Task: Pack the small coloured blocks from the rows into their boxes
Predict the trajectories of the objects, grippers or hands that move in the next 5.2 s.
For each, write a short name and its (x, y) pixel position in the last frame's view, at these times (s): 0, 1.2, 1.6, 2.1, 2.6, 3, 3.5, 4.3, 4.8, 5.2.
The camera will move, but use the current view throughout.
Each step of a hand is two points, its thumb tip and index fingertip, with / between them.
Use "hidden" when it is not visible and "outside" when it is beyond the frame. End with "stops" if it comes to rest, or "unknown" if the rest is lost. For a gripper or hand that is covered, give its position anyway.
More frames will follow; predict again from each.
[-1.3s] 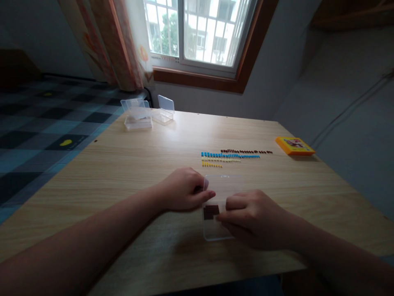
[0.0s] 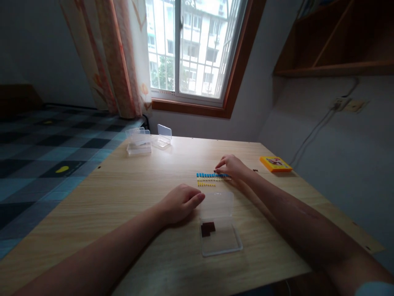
small brown block: (215, 171) (222, 236) (218, 240) (218, 239) (212, 234) (213, 233) hidden hidden hidden hidden
left hand: (207, 195)/(189, 206) (210, 205)/(192, 210) (210, 206)/(193, 211) (210, 207)/(193, 212) (210, 210)/(194, 215) stops
right hand: (215, 170)/(215, 169) (228, 237)/(223, 242) (225, 239)/(222, 245) (228, 241)/(222, 246) (225, 237)/(221, 241) (224, 237)/(221, 242) (230, 237)/(228, 243) (226, 236)/(225, 241) (227, 238)/(226, 243) (229, 240)/(229, 246)

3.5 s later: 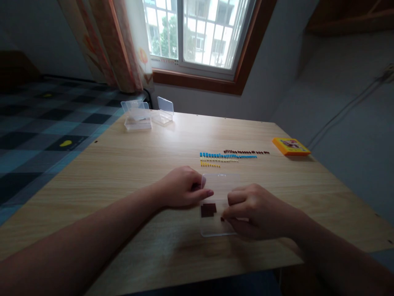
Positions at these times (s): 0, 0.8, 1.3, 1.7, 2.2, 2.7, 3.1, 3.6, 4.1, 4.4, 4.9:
left hand: (211, 193)/(193, 197) (211, 193)/(193, 197) (211, 193)/(193, 197) (211, 194)/(193, 197) (211, 194)/(193, 197) (211, 194)/(193, 197) (210, 192)/(192, 196) (209, 181)/(188, 189) stops
right hand: (231, 220)/(229, 226) (228, 218)/(226, 223) (228, 220)/(227, 225) (230, 223)/(229, 227) (227, 221)/(228, 226) (227, 221)/(231, 226) (244, 194)/(238, 197) (247, 144)/(243, 145) (224, 148)/(223, 148) (223, 151)/(222, 151) (222, 149)/(220, 150)

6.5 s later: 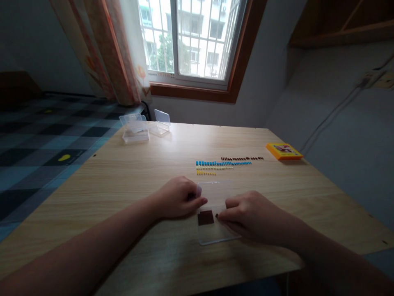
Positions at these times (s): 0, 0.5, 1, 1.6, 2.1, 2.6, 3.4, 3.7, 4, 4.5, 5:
small brown block: (222, 159) (222, 159) (222, 159) (222, 159) (222, 159) (222, 159) (221, 158) (220, 158) (225, 150) (229, 219) (219, 219)
small brown block: (223, 159) (223, 159) (223, 159) (223, 159) (223, 159) (223, 159) hidden hidden hidden (229, 219) (220, 220)
right hand: (227, 221)/(232, 230) (226, 217)/(222, 223) (224, 218)/(223, 223) (225, 216)/(223, 220) (240, 169)/(235, 170) (224, 152)/(223, 152) (222, 158)/(220, 158) (221, 159)/(219, 158) (227, 151)/(224, 150) (235, 221)/(229, 225) (224, 220)/(227, 228)

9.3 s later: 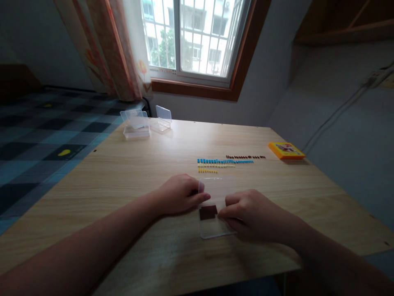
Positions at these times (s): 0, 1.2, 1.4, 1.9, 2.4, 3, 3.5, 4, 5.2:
small brown block: (227, 156) (227, 156) (227, 156) (227, 156) (227, 155) (234, 145) (251, 146) (225, 223) (218, 217)
right hand: (230, 220)/(233, 229) (260, 142)/(252, 142) (241, 143)/(238, 143) (227, 156)/(227, 154) (226, 156)/(224, 155) (233, 145)/(232, 144) (248, 152)/(243, 151) (232, 225)/(228, 232) (225, 220)/(226, 226)

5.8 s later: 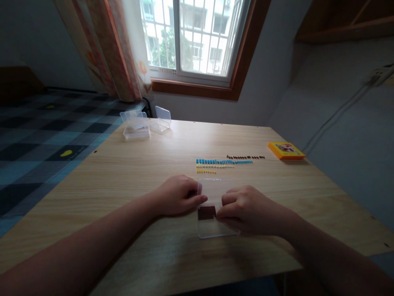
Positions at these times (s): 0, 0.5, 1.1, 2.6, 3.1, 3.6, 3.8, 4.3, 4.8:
right hand: (222, 218)/(226, 224) (224, 218)/(227, 225) (240, 187)/(235, 188) (227, 155)/(226, 154) (226, 154)/(225, 153) (230, 152)/(227, 154) (228, 154)/(225, 156) (223, 154)/(223, 155) (224, 154)/(222, 153)

